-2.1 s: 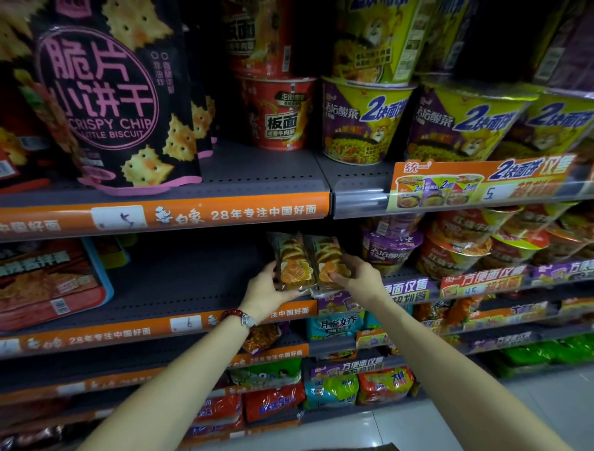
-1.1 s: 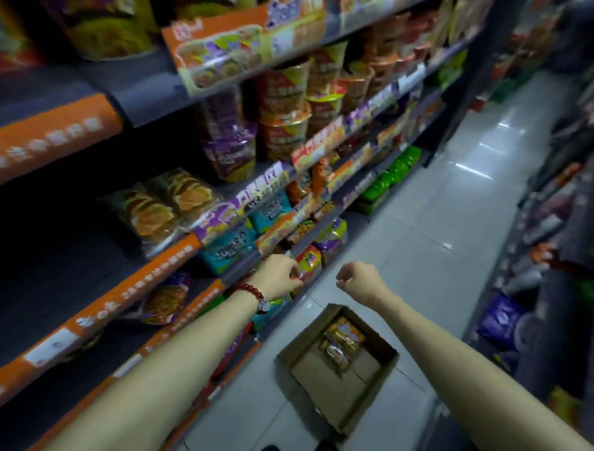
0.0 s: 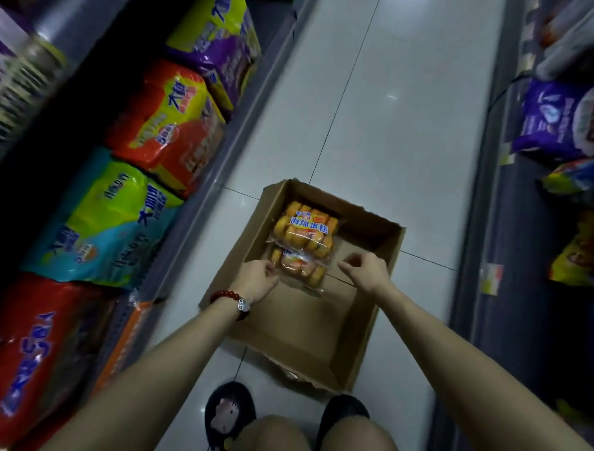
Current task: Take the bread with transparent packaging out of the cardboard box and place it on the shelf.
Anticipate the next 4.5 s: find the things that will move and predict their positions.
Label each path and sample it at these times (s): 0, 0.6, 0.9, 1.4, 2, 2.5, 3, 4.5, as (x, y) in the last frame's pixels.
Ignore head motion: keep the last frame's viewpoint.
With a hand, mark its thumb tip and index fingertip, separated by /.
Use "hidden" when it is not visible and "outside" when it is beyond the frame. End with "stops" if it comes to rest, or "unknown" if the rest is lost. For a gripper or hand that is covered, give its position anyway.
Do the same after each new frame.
clear bag of sponge cakes: (307, 229) (304, 238) (300, 242) (328, 262) (338, 266) (411, 274) hidden hidden
clear bag of sponge cakes: (298, 266) (298, 266) (298, 268) (296, 255) (302, 264) (273, 258) hidden hidden
left hand: (279, 275)/(276, 272) (287, 262)/(275, 249) (288, 264)/(275, 250) (292, 254)/(277, 254) (309, 265)/(297, 256) (280, 265)/(273, 255) unknown
right hand: (338, 261)/(342, 267) (324, 225)/(326, 239) (312, 229)/(329, 232) (344, 246)/(350, 234) (357, 246)/(352, 242) (410, 234)/(381, 242) unknown

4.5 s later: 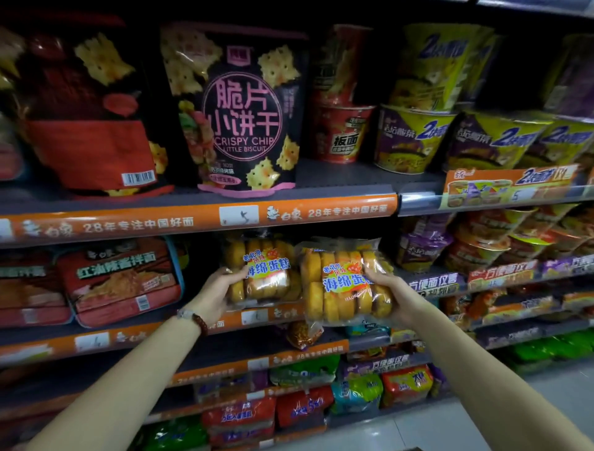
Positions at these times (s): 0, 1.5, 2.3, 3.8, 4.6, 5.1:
clear bag of sponge cakes: (344, 283) (255, 255) (259, 247) (280, 252) (264, 258) (251, 267)
clear bag of sponge cakes: (262, 270) hidden hidden (266, 295) stops
left hand: (253, 269)/(252, 267) (211, 329)/(209, 308) (210, 332)/(208, 313) (212, 308)/(216, 300) (229, 304)/(228, 302) (221, 275)/(220, 264)
right hand: (358, 273)/(349, 277) (282, 244)/(297, 231) (270, 283)/(288, 236) (278, 272)/(291, 250) (299, 288)/(310, 272) (297, 269)/(310, 260)

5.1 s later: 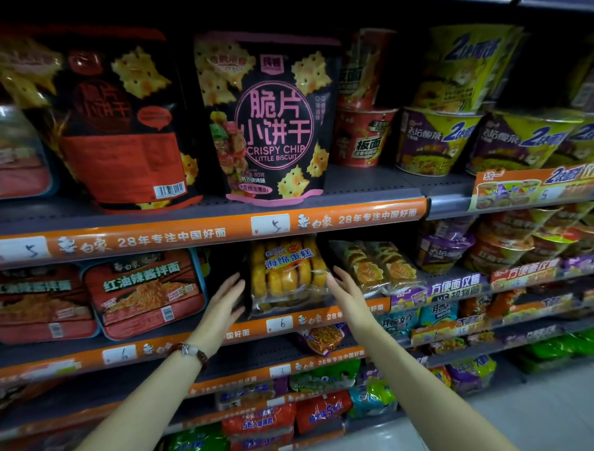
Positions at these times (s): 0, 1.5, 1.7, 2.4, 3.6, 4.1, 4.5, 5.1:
black and red biscuit bag: (107, 121) (107, 121) (107, 121) (117, 132) (209, 126) (214, 128) (159, 131) (127, 131)
black and pink biscuit bag: (269, 119) (269, 119) (269, 119) (266, 128) (288, 128) (290, 126) (278, 127) (268, 126)
left hand: (247, 284)/(243, 272) (208, 208)/(207, 213) (92, 147)/(43, 121) (104, 180)/(84, 152) (207, 164)/(195, 147) (216, 161)/(173, 124) (164, 165)/(107, 121) (143, 173)/(106, 135)
right hand: (324, 276)/(333, 266) (320, 196)/(333, 208) (289, 163)/(335, 138) (273, 167)/(318, 133) (274, 171)/(311, 137) (285, 172)/(308, 138) (285, 173)/(310, 141) (287, 175)/(290, 151)

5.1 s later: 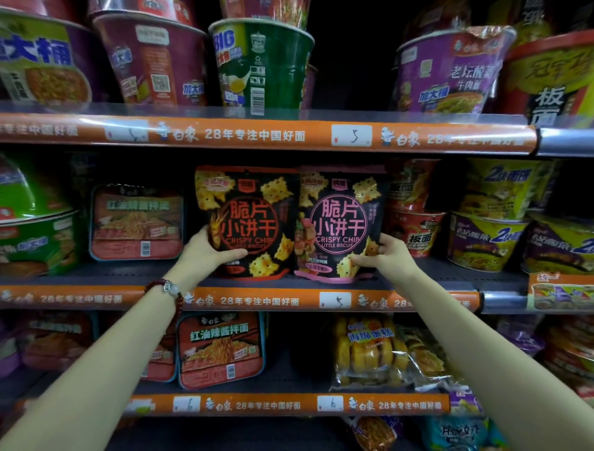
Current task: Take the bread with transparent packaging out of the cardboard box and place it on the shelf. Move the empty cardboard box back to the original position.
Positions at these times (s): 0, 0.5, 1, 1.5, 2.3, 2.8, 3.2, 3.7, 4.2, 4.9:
left hand: (248, 251)/(227, 223) (237, 258)/(219, 225) (239, 257)/(211, 226) (220, 268)/(208, 263) (468, 441)/(448, 436) outside outside outside outside outside
right hand: (351, 261)/(354, 242) (353, 264)/(354, 243) (350, 263)/(354, 244) (358, 281)/(372, 267) outside outside outside outside outside outside

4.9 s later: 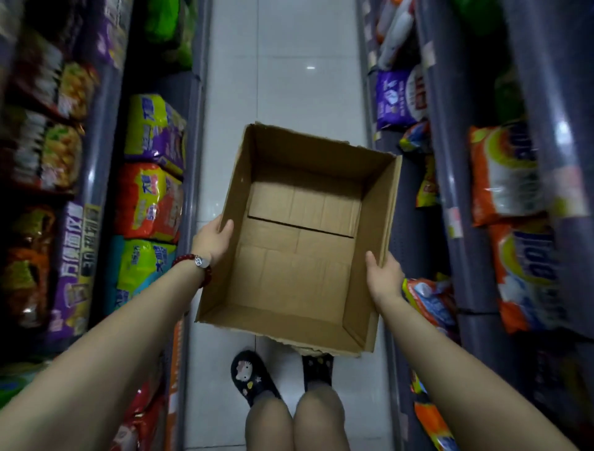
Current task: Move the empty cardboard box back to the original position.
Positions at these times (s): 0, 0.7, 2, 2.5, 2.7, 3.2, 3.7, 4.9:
open cardboard box: (299, 240) (382, 278) outside outside outside hidden hidden hidden
left hand: (232, 220)/(229, 217) (311, 197)/(301, 191) outside outside outside unknown
right hand: (371, 252)/(373, 253) (497, 355)/(491, 362) outside outside unknown

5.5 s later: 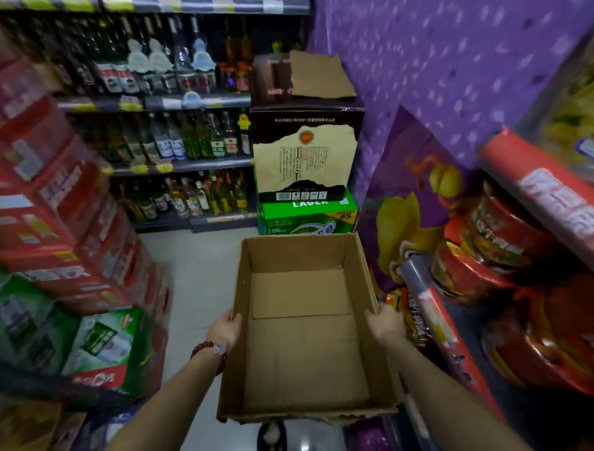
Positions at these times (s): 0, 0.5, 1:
open cardboard box: (305, 327) (308, 302) (310, 301)
left hand: (238, 313)/(229, 311) (253, 291)/(247, 290) (256, 291)/(253, 293)
right hand: (366, 311)/(371, 310) (361, 289)/(363, 289) (360, 287)/(363, 283)

